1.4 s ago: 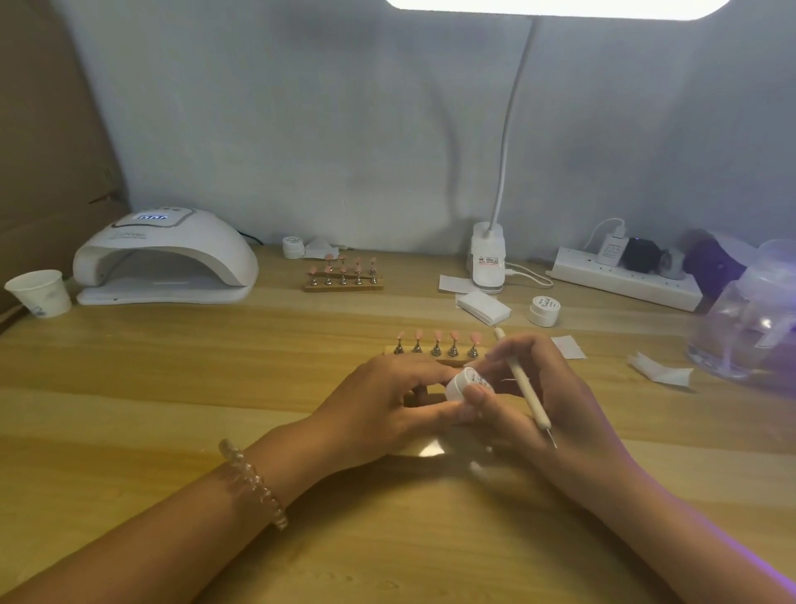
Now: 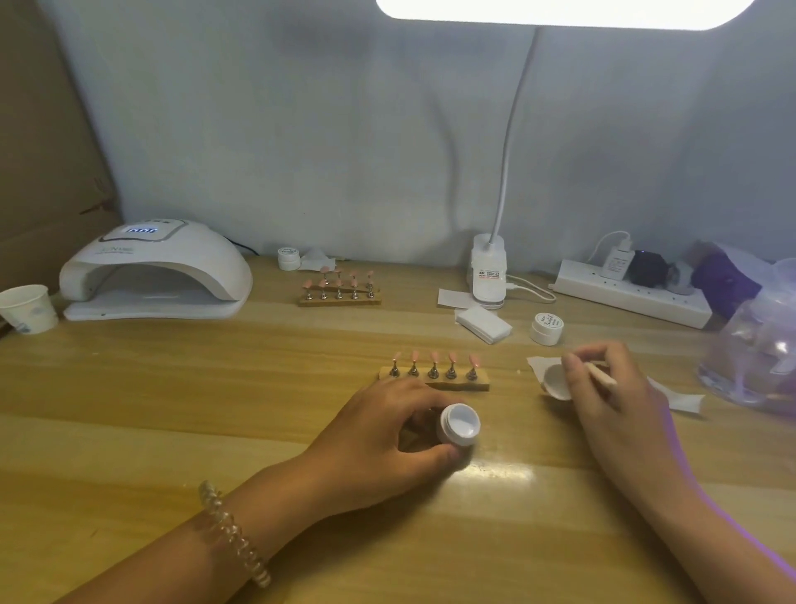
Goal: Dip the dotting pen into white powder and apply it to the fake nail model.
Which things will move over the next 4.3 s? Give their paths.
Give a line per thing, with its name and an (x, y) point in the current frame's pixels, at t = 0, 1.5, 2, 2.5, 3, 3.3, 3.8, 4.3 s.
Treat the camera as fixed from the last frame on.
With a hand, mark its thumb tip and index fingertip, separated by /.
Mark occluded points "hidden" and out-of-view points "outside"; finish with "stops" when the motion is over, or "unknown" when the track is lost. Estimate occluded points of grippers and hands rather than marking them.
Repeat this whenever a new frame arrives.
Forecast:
cream dotting pen: (599, 375) (565, 389) (534, 405) (524, 414) (528, 407) (527, 409) (509, 425) (506, 429)
small white powder jar: (458, 426) (533, 386) hidden hidden hidden hidden hidden hidden
white jar lid: (557, 382) (563, 415) stops
wooden nail holder base: (434, 379) (434, 379) (453, 395) (441, 393) (440, 390) (448, 409) (441, 378) (438, 377)
pink fake nail on metal stand: (473, 367) (473, 367) (500, 394) (496, 408) (497, 401) (496, 405) (477, 421) (470, 424)
pink fake nail on metal stand: (451, 366) (451, 366) (475, 392) (460, 382) (457, 378) (469, 399) (458, 365) (451, 363)
left hand: (469, 453)/(470, 410) (402, 390)/(398, 360) (416, 401)/(415, 382) (404, 389)/(405, 370) (392, 384)/(399, 366) (401, 398)/(409, 379) (391, 378)/(407, 351) (448, 419)/(446, 398)
right hand: (565, 363)/(567, 367) (534, 405)/(551, 373) (498, 414)/(508, 385) (500, 413)/(501, 391) (494, 421)/(504, 385) (493, 421)/(507, 382) (475, 437)/(488, 403) (475, 440)/(479, 409)

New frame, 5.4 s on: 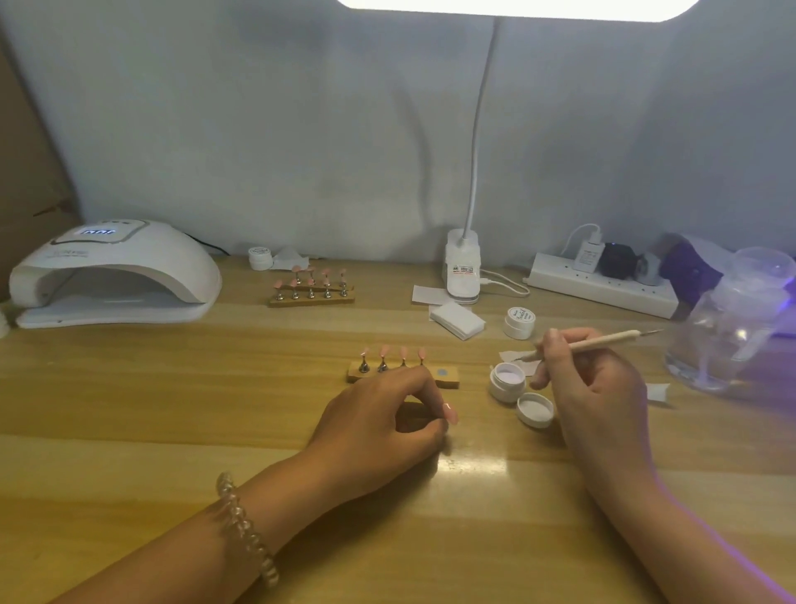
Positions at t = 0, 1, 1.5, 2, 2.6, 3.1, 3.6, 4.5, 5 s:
cream dotting pen: (587, 345) (600, 355) (549, 414) (544, 416) (540, 414) (542, 416) (591, 355) (593, 396) (547, 418)
right hand: (551, 334)/(539, 366) (563, 320)/(564, 343) (477, 381)/(498, 399) (474, 403)/(494, 411) (474, 402)/(494, 410) (479, 400)/(497, 412) (556, 329)/(538, 358) (528, 333)/(535, 348) (472, 410)/(494, 420)

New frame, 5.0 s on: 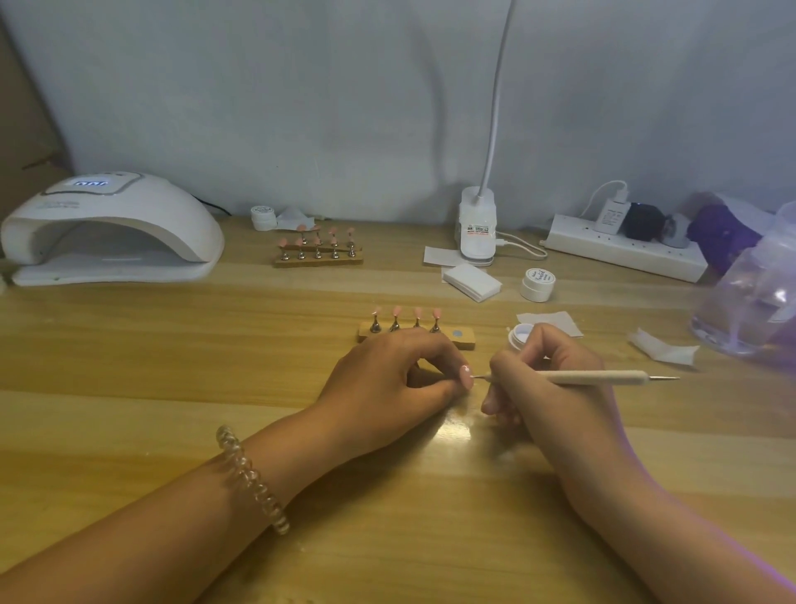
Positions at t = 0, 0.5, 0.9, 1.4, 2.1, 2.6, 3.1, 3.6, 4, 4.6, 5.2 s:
cream dotting pen: (575, 377) (568, 378) (569, 378) (571, 378) (616, 319) (608, 318) (639, 344) (572, 381) stops
right hand: (492, 369)/(516, 380) (487, 367)/(511, 379) (486, 368)/(510, 378) (490, 365)/(512, 379) (573, 293)/(566, 319) (556, 293)/(562, 324) (573, 279)/(591, 308) (495, 371)/(519, 385) (491, 372)/(513, 381) (490, 371)/(513, 383) (488, 366)/(514, 382)

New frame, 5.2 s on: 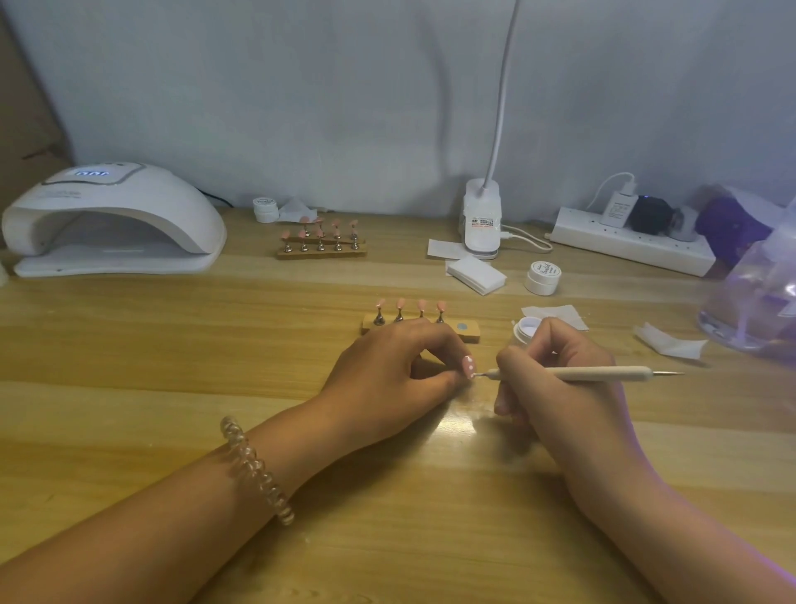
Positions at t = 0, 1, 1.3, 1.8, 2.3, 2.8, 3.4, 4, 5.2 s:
cream dotting pen: (577, 374) (594, 371) (599, 352) (535, 353) (545, 347) (536, 353) (529, 358) (510, 368) (630, 314)
wooden nail holder base: (422, 325) (422, 325) (422, 325) (422, 325) (422, 325) (444, 354) (448, 359) (436, 348) (422, 322)
pink fake nail on metal stand: (468, 367) (469, 369) (466, 356) (474, 340) (496, 345) (495, 354) (499, 358) (482, 330) (463, 310)
pink fake nail on metal stand: (442, 313) (442, 313) (442, 313) (442, 313) (442, 313) (467, 348) (471, 353) (472, 365) (465, 367)
left hand: (465, 378)/(471, 375) (466, 378)/(471, 376) (460, 367)/(468, 366) (470, 354)/(469, 347) (418, 307)/(405, 282) (423, 367)/(424, 346) (426, 373)/(430, 351) (419, 351)/(415, 334) (469, 380)/(468, 375)
right hand: (494, 358)/(521, 375) (515, 340)/(540, 366) (559, 284)/(550, 293) (471, 361)/(495, 323) (487, 358)/(517, 326) (495, 368)/(523, 333) (489, 379)/(513, 333) (469, 382)/(483, 351) (590, 291)/(567, 306)

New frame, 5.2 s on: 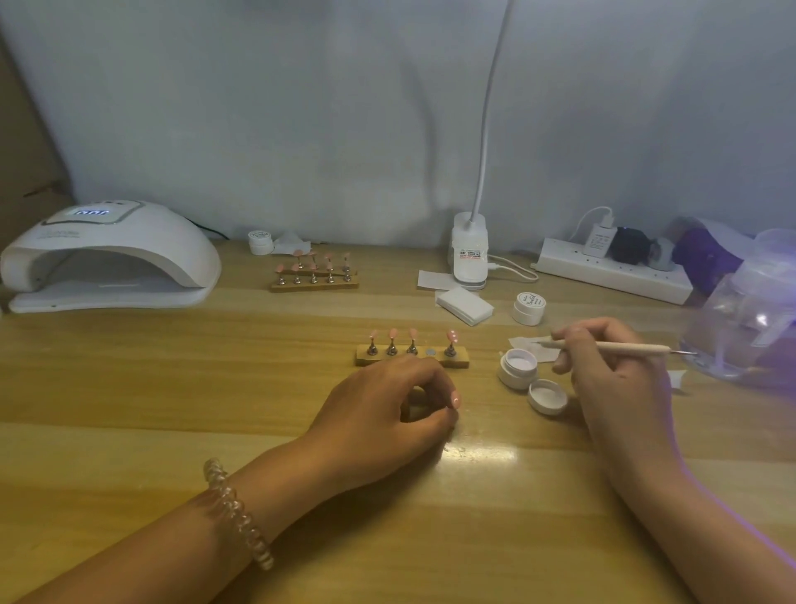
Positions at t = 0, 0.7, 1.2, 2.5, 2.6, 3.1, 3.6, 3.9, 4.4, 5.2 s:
cream dotting pen: (609, 347) (591, 344) (636, 360) (562, 403) (561, 403) (576, 401) (594, 330) (586, 330) (586, 331) (562, 410)
right hand: (572, 325)/(551, 340) (548, 324)/(540, 355) (550, 315)/(562, 346) (479, 391)/(500, 399) (480, 389)/(500, 400) (492, 370)/(512, 394) (557, 319)/(542, 337) (543, 325)/(544, 339) (544, 326)/(542, 334) (492, 389)/(517, 404)

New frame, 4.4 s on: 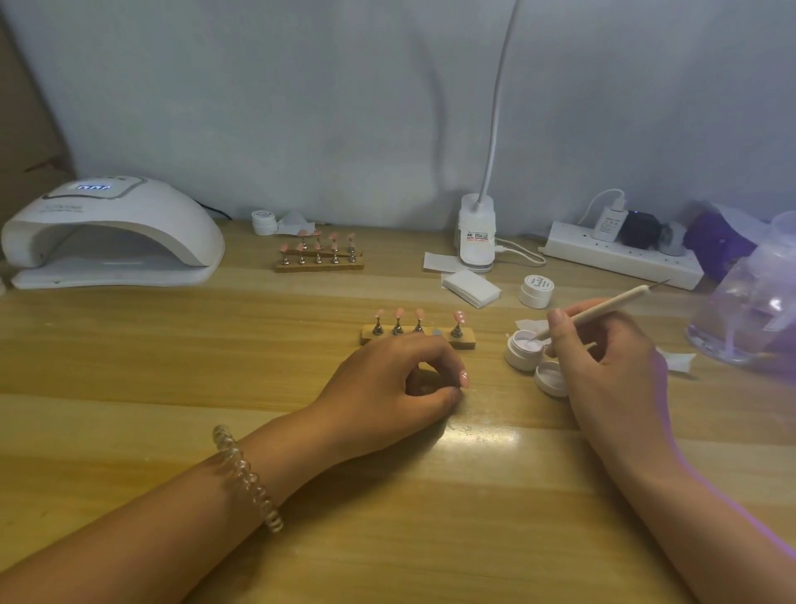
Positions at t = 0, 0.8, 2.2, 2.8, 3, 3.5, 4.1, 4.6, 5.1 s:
cream dotting pen: (597, 311) (571, 389) (567, 388) (579, 386) (621, 368) (606, 325) (610, 324) (578, 384) (568, 388)
right hand: (553, 306)/(552, 315) (500, 368)/(525, 383) (494, 371)/(515, 386) (506, 363)/(529, 382) (550, 301)/(559, 325) (556, 305)/(543, 335) (559, 302)/(550, 330) (492, 347)/(511, 368) (486, 376)/(506, 387)

